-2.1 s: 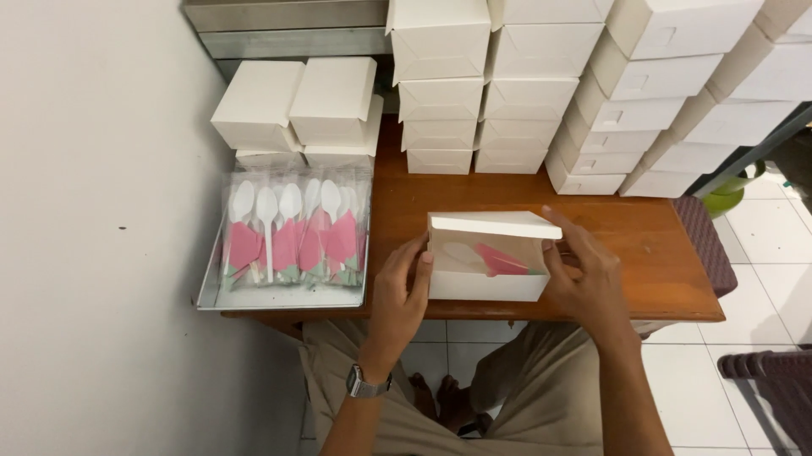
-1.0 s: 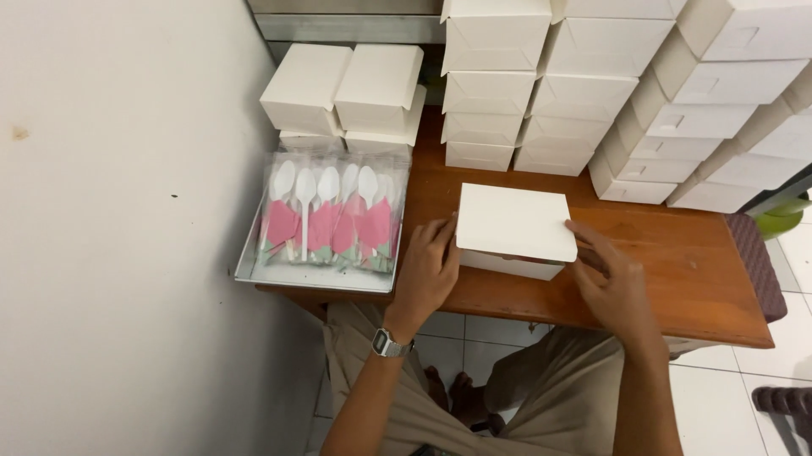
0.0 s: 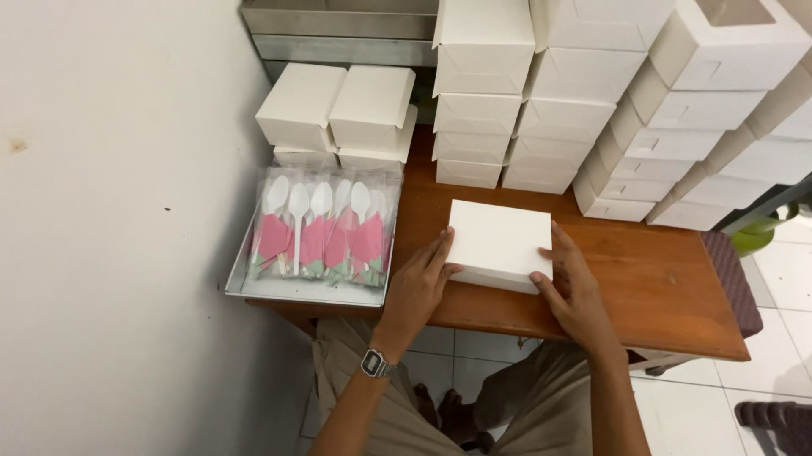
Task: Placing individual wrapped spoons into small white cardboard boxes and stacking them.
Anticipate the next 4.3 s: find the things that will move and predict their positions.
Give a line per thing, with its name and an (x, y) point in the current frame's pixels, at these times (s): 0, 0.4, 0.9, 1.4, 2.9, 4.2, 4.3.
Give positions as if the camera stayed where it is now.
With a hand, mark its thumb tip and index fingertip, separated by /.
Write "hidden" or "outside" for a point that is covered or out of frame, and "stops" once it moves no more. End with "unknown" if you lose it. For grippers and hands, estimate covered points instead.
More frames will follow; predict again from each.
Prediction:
small white cardboard box: (499, 246) (499, 246) (501, 246) (483, 236) outside (515, 157) (517, 161)
left hand: (463, 269)/(456, 227) (458, 270)/(465, 239) (462, 275)/(450, 244) (497, 322)/(464, 257) (485, 30)/outside (449, 108)/(472, 81) (451, 115)/(465, 88)
right hand: (531, 274)/(540, 239) (529, 279)/(515, 253) (573, 240)/(578, 213) (535, 275)/(526, 264) (528, 268)/(516, 268) (529, 186)/(619, 132) (514, 189)/(596, 147)

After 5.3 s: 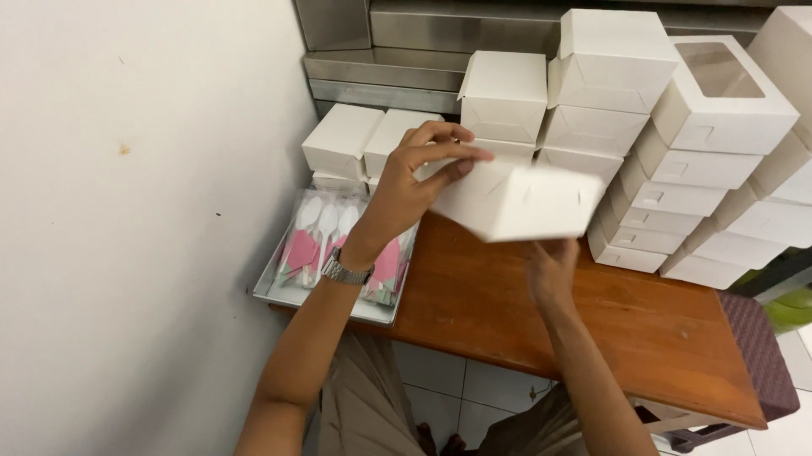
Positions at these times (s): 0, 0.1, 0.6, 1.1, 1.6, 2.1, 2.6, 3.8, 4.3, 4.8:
small white cardboard box: (514, 199) (528, 193) (485, 238) (444, 94) (489, 40) (496, 47) (505, 44) (498, 81) stops
small white cardboard box: (343, 139) (343, 139) (343, 139) (343, 139) (343, 139) (343, 139) (343, 139) (343, 139) (334, 138) (369, 184)
left hand: (475, 167)/(486, 157) (466, 173)/(475, 156) (427, 182)/(450, 165) (391, 115)/(396, 89) (465, 27)/(433, 40) (493, 56)/(449, 13) (489, 52)/(472, 31) (399, 91)/(394, 80) (357, 165)/(329, 131) (343, 225)/(335, 174)
right hand: (522, 233)/(537, 206) (538, 238)/(561, 212) (519, 287)/(564, 250) (558, 263)/(579, 199) (556, 252)/(543, 223) (533, 257)/(510, 246) (521, 258)/(503, 253) (514, 264)/(498, 259) (513, 262)/(500, 259) (510, 279)/(502, 253)

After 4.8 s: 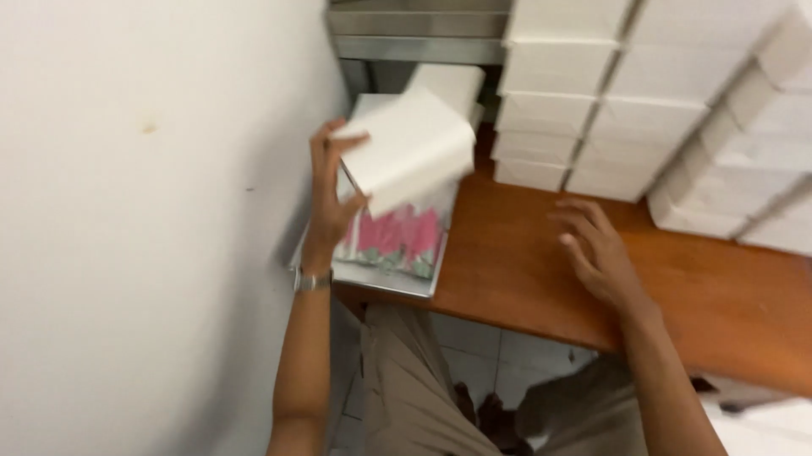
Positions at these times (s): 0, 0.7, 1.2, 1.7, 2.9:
small white cardboard box: (406, 149) (582, 257) (574, 275) (581, 294) (552, 294)
wrapped plastic spoon with pink napkin: (422, 232) (422, 232) (422, 232) (422, 232) (440, 207)
left hand: (378, 195)/(366, 139) (555, 289)/(518, 197) (540, 324)/(518, 221) (527, 347)/(551, 254) (518, 349)/(535, 248)
right hand: (561, 246)/(551, 217) (582, 299)/(598, 240) (652, 223)/(656, 201) (653, 183)/(654, 177) (435, 198)/(451, 190)

